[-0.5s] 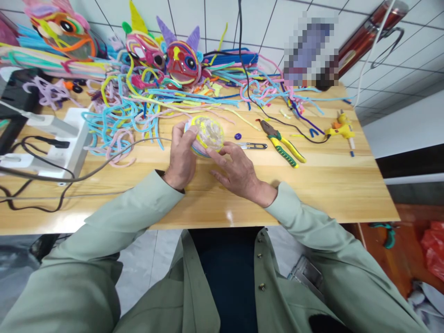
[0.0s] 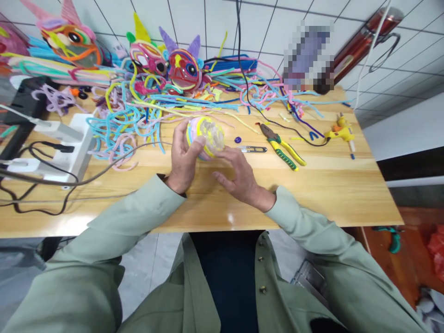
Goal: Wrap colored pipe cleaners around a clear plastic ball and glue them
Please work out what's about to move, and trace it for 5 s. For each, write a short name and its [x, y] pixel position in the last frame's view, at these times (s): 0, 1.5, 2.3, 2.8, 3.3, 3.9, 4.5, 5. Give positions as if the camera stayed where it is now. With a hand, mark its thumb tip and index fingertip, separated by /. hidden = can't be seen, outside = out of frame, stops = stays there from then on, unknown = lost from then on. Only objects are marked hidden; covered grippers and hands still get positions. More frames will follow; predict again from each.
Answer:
clear plastic ball wrapped with pipe cleaners: [205, 137] [217, 150] [218, 151] [216, 148] [215, 149] [215, 149] [213, 147] [209, 141]
right hand: [214, 173]/[215, 153] [216, 170]/[222, 138] [218, 170]/[220, 138] [217, 167]/[219, 135] [221, 167]/[218, 133] [221, 167]/[222, 131] [218, 167]/[224, 135] [228, 155]/[230, 131]

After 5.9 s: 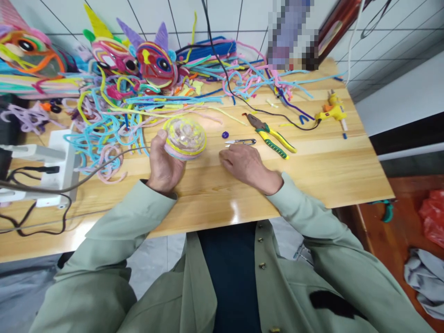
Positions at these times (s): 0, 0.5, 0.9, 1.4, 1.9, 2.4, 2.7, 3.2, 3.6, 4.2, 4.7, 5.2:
clear plastic ball wrapped with pipe cleaners: [185, 138] [188, 142] [186, 139] [189, 142] [195, 144] [193, 144] [198, 147] [200, 149] [191, 144] [196, 146] [181, 141] [180, 138]
left hand: [168, 128]/[182, 128] [170, 127]/[190, 128] [168, 128]/[182, 125] [172, 131]/[188, 131] [180, 134]/[190, 131] [180, 140]/[181, 129] [197, 155]/[186, 130] [200, 157]/[189, 132] [188, 146]/[179, 126] [198, 152]/[188, 129] [183, 145]/[176, 122] [179, 141]/[167, 120]
right hand: [223, 157]/[222, 160] [210, 162]/[208, 137] [224, 150]/[219, 153] [237, 155]/[234, 155] [226, 132]/[223, 133] [190, 170]/[205, 128] [192, 170]/[207, 125] [195, 172]/[207, 137] [214, 159]/[216, 153] unknown

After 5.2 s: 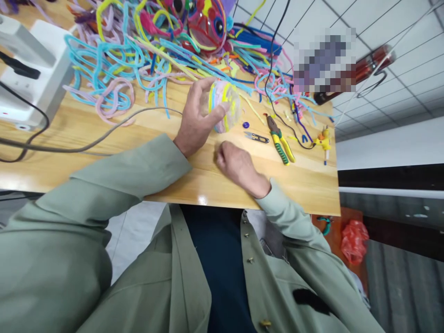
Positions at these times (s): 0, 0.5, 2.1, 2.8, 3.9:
clear plastic ball wrapped with pipe cleaners: [223, 105] [212, 93] [208, 87] [233, 119] [233, 125]
left hand: [225, 107]/[217, 81] [210, 87]/[200, 70] [203, 85]/[192, 67] [234, 128]/[228, 97] [238, 139]/[234, 106]
right hand: [220, 148]/[219, 151] [250, 123]/[248, 122] [238, 101]/[240, 104] [231, 140]/[243, 108] [229, 145]/[236, 124]

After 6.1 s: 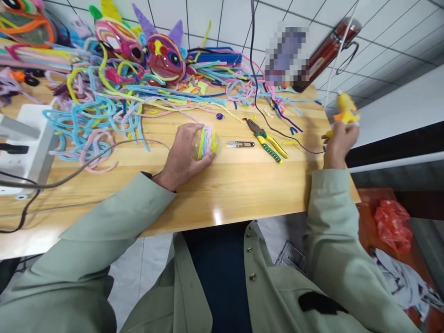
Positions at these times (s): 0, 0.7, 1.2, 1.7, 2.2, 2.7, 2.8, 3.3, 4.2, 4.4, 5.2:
yellow hot glue gun: [346, 113] [252, 130] [245, 138] stops
left hand: [215, 154]/[204, 127] [209, 147]/[192, 119] [210, 150]/[196, 120] stops
right hand: [348, 124]/[353, 128] [247, 143]/[238, 142] [243, 147]/[237, 155] [241, 149]/[236, 156] [241, 148]/[238, 156] stops

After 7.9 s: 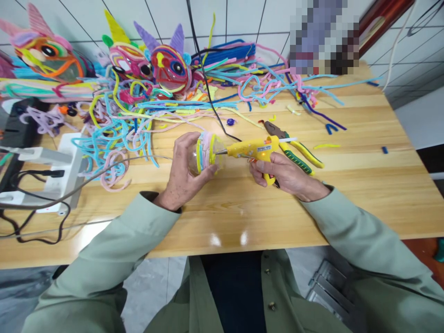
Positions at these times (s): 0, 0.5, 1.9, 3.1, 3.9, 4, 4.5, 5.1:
yellow hot glue gun: [258, 149] [258, 149] [263, 143] hidden [371, 124] stops
small black thread snips: hidden hidden [251, 153] [251, 153] [263, 139] [267, 131] [238, 171] [226, 171]
right hand: [252, 163]/[255, 173] [252, 163]/[257, 173] [263, 157]/[255, 163] unknown

